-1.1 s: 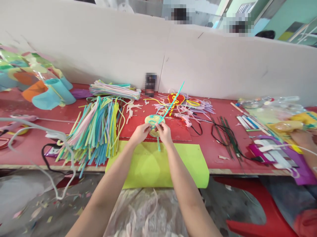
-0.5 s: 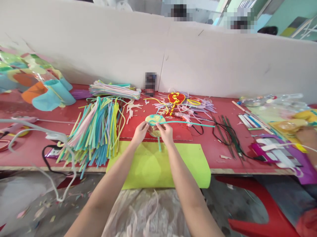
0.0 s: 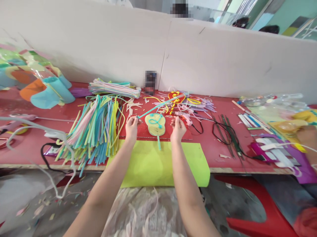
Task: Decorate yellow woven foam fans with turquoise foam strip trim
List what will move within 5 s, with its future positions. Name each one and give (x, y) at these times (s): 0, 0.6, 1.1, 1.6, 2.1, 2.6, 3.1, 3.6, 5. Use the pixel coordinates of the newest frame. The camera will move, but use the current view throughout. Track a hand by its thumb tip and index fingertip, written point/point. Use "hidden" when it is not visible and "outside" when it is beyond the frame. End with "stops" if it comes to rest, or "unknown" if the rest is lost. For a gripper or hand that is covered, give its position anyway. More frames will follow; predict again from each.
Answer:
turquoise foam strip: (158, 106) (168, 108) (175, 112) (181, 127) (180, 133) (186, 130) (174, 144) (175, 153) (133, 112)
left hand: (138, 118)/(139, 119) (152, 127)/(154, 127) (150, 123)/(151, 125) (149, 124)/(149, 122) (149, 124)/(150, 121) (150, 123)/(150, 123) (148, 122)/(149, 122) (153, 126)/(153, 128) (150, 123)/(150, 123)
right hand: (177, 118)/(173, 116) (157, 123)/(156, 127) (156, 123)/(154, 124) (153, 124)/(151, 124) (153, 124)/(151, 124) (155, 123)/(152, 122) (154, 125)/(151, 122) (156, 125)/(155, 125) (156, 123)/(155, 123)

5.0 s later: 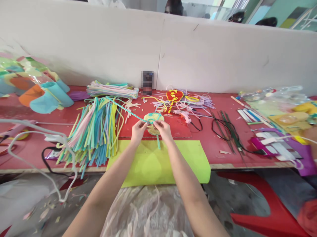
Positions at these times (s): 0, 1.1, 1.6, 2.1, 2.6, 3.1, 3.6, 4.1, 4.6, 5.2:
turquoise foam strip: (131, 113) (144, 106) (150, 152) (138, 150) (146, 148) (131, 132) (124, 135) (122, 137) (125, 134) (127, 137)
left hand: (148, 123)/(148, 122) (146, 122)/(150, 121) (147, 124)/(149, 123) (154, 119)/(155, 119) (159, 119)/(159, 121) (158, 119)/(158, 119) (155, 121)/(156, 121) (155, 122)/(156, 124) (153, 120)/(153, 122) (150, 122)/(152, 124)
right hand: (154, 122)/(154, 123) (154, 124)/(152, 123) (155, 123)/(151, 122) (161, 122)/(158, 120) (162, 119)/(160, 119) (161, 120)/(159, 121) (158, 121)/(157, 122) (160, 121)/(159, 122) (160, 116)/(155, 118) (155, 120)/(155, 121)

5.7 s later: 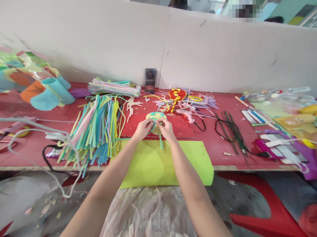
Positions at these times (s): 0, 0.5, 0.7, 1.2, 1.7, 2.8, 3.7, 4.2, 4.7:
turquoise foam strip: (129, 138) (152, 128) (154, 123) (154, 121) (154, 121) (138, 122) (172, 100) (170, 139) (165, 142)
left hand: (154, 122)/(153, 125) (154, 123)/(154, 125) (154, 124)/(153, 126) (154, 124)/(153, 126) (154, 123)/(154, 126) (155, 124)/(156, 124) (152, 120)/(155, 119) (155, 122)/(151, 120) (155, 124)/(152, 120)
right hand: (157, 121)/(157, 123) (157, 121)/(157, 121) (157, 121)/(157, 122) (160, 120)/(157, 121) (157, 121)/(157, 121) (165, 117)/(165, 118) (157, 121)/(156, 122) stops

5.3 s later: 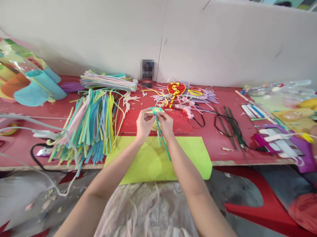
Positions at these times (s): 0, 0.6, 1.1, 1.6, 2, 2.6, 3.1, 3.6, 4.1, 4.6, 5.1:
turquoise foam strip: (162, 137) (134, 142) (144, 143) (146, 144) (160, 142) (162, 138) (163, 140) (163, 140) (169, 139) (164, 144) (162, 145)
left hand: (155, 117)/(152, 110) (150, 118)/(152, 116) (149, 118)/(152, 118) (149, 119)/(150, 120) (149, 118)/(150, 120) (146, 116)/(148, 120) (149, 118)/(150, 120) stops
right hand: (157, 114)/(155, 114) (155, 116)/(155, 116) (154, 118)/(153, 118) (153, 118)/(152, 118) (153, 117)/(151, 117) (153, 118)/(152, 116) (153, 118)/(152, 116) (153, 120)/(153, 118) (152, 121)/(151, 118) stops

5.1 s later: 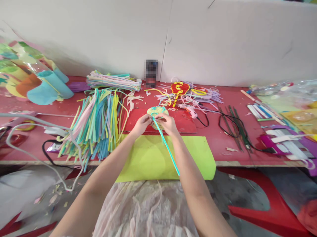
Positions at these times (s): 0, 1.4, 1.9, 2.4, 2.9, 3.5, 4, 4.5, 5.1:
turquoise foam strip: (165, 144) (168, 140) (169, 143) (165, 141) (151, 139) (137, 141) (153, 117) (153, 116) (140, 104)
left hand: (153, 119)/(153, 121) (152, 118)/(153, 121) (153, 119)/(153, 122) (155, 119)/(154, 124) (157, 122)/(157, 124) (156, 121)/(157, 123) (153, 119)/(154, 121) (154, 116)/(154, 112) (152, 109)/(153, 111)
right hand: (156, 119)/(155, 118) (155, 117)/(155, 118) (155, 118)/(154, 119) (158, 115)/(158, 117) (161, 113)/(159, 117) (160, 114)/(158, 115) (161, 114)/(159, 115) (163, 113)/(160, 113) (167, 112)/(164, 111)

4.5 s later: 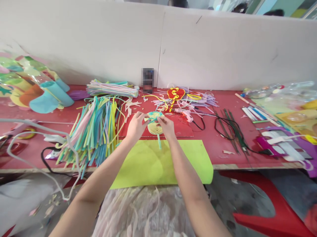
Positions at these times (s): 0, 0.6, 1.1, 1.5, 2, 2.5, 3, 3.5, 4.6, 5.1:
turquoise foam strip: (149, 121) (137, 110) (136, 97) (166, 125) (149, 136) (151, 141) (146, 145) (157, 141) (153, 142) (154, 142)
left hand: (150, 121)/(150, 118) (148, 115)/(149, 116) (144, 108)/(149, 111) (151, 113)/(150, 112) (159, 116)/(156, 113) (159, 118)/(156, 118) (158, 122)/(154, 119) (153, 122)/(153, 120) stops

